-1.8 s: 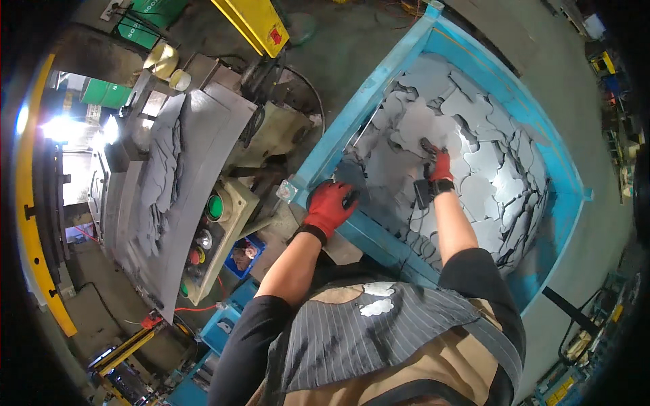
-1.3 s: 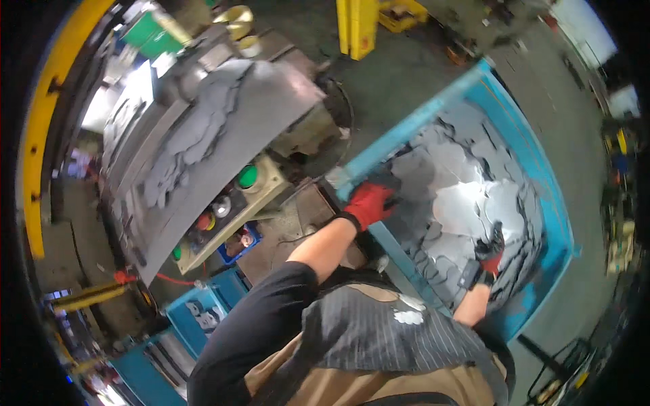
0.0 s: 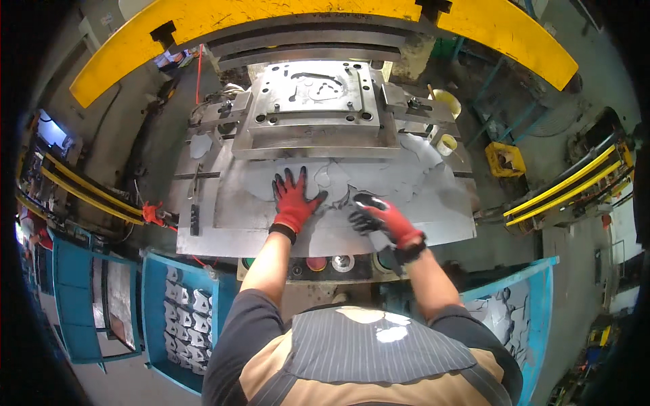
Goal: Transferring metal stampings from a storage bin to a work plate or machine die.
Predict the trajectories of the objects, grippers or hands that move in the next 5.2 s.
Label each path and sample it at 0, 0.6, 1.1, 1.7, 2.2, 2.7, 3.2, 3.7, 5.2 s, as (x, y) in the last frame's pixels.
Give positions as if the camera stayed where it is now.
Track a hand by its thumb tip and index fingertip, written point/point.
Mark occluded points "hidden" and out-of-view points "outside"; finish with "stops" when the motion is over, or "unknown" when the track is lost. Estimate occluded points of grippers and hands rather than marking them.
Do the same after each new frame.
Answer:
stack of flat grey metal blanks: hidden hidden hidden (467, 308) (446, 333) (444, 334) (481, 343) (445, 285) (400, 165)
left hand: (321, 198)/(300, 169) (431, 278)/(446, 244) (457, 325)/(470, 312) (448, 328)/(452, 317) (450, 327)/(455, 317) (451, 328)/(455, 318) (448, 327)/(452, 316) (368, 319)/(376, 306) (461, 320)/(470, 313)
right hand: (364, 206)/(357, 202) (516, 327)/(516, 319) (488, 363)/(493, 359) (464, 322)/(473, 316) (444, 344)/(445, 336) (446, 339)/(447, 334) (483, 361)/(489, 351) (450, 316)/(453, 304) (491, 336)/(490, 337)

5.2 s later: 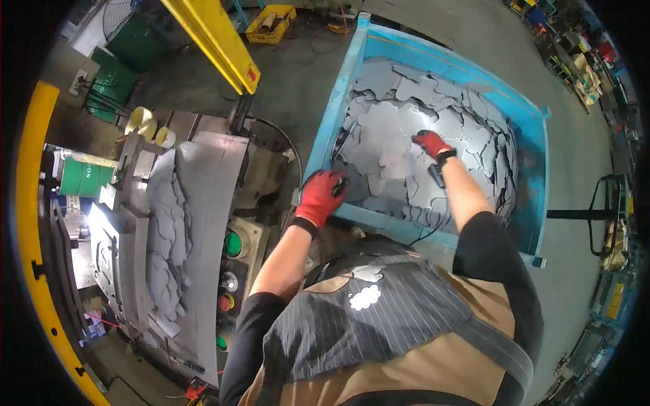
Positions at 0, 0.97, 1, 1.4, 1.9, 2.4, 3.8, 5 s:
stack of flat grey metal blanks: hidden (373, 131) (373, 131) (367, 143) (359, 153) (386, 175) (341, 174) (156, 182)
left hand: (343, 189)/(343, 172) (356, 199)/(349, 190) (357, 199)/(350, 189) (354, 199)/(348, 189) (354, 198)/(348, 187) (353, 199)/(348, 189) (300, 274)/(295, 257) (212, 302)/(196, 297)
right hand: (411, 139)/(416, 136) (372, 132)/(402, 121) (371, 133)/(401, 122) (372, 156)/(390, 133) (377, 171)/(385, 161) (393, 174)/(394, 165) (375, 173)/(365, 163) (191, 143)/(200, 127)

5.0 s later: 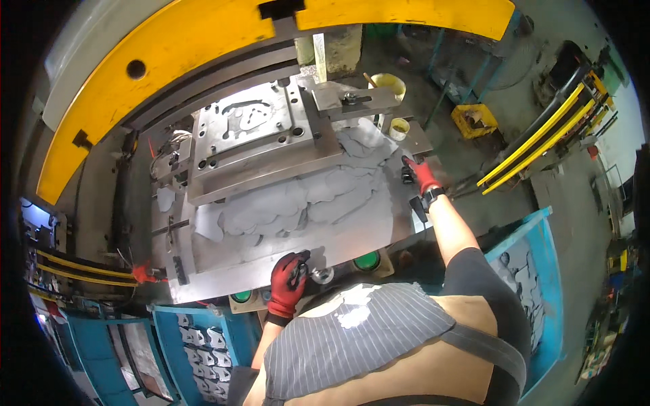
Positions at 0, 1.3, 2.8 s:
small oil brush: (400, 128) (411, 136) (261, 104)
left hand: (304, 276)/(299, 259) (316, 283)/(310, 265) (248, 300)/(238, 285)
right hand: (405, 157)/(415, 153) (420, 143)/(423, 135) (275, 102)/(277, 96)

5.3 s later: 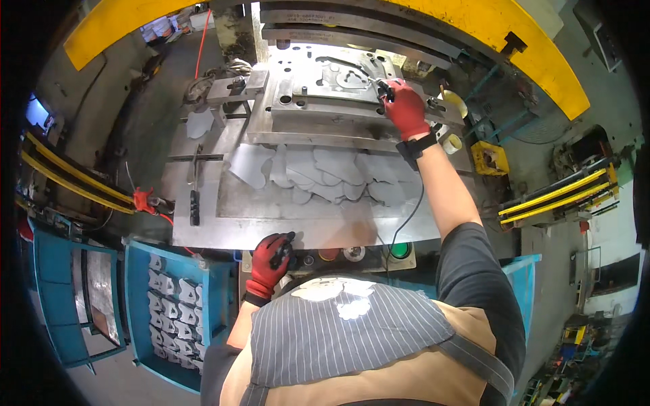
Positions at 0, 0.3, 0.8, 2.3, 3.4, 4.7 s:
small oil brush: (373, 79) (373, 76) (393, 80) (453, 144) (453, 144) hidden
single flat grey metal blank: hidden hidden hidden (426, 146) (433, 174) (345, 78)
left hand: (288, 255)/(285, 237) (285, 257)/(283, 239) (290, 255)/(287, 237) (322, 263)/(323, 242) (315, 261)/(319, 239) (277, 230)/(278, 213)
right hand: (382, 96)/(385, 83) (389, 93)/(388, 79) (410, 98)/(412, 86) (412, 159)/(418, 147) (438, 186)/(448, 166) (374, 78)/(371, 72)

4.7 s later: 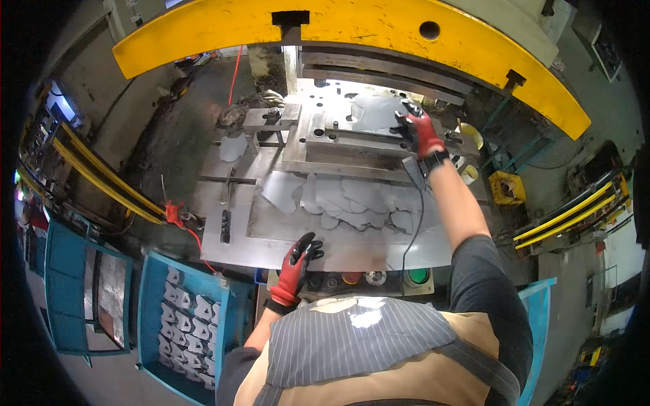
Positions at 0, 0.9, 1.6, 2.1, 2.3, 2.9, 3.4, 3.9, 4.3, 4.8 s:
black-handled metal pickup tool: (226, 210) (226, 210) (216, 169) (234, 297) (245, 286) hidden hidden (245, 289) (214, 288) (221, 243)
left hand: (309, 250)/(311, 235) (251, 231)/(237, 218) (223, 179)/(224, 191) (230, 296)/(234, 297) (258, 291)/(259, 288) (273, 270)/(276, 261) (273, 275)/(277, 265) (245, 284)/(251, 282) (226, 288)/(223, 290) (250, 266)/(237, 260)
right hand: (404, 114)/(401, 108) (396, 122)/(402, 105) (468, 270)/(473, 267) (427, 279)/(423, 274) (425, 278)/(421, 272) (418, 283)/(416, 274) (415, 282)/(414, 272) (433, 281)/(438, 271) (348, 210)/(361, 184) (406, 223)/(403, 204)

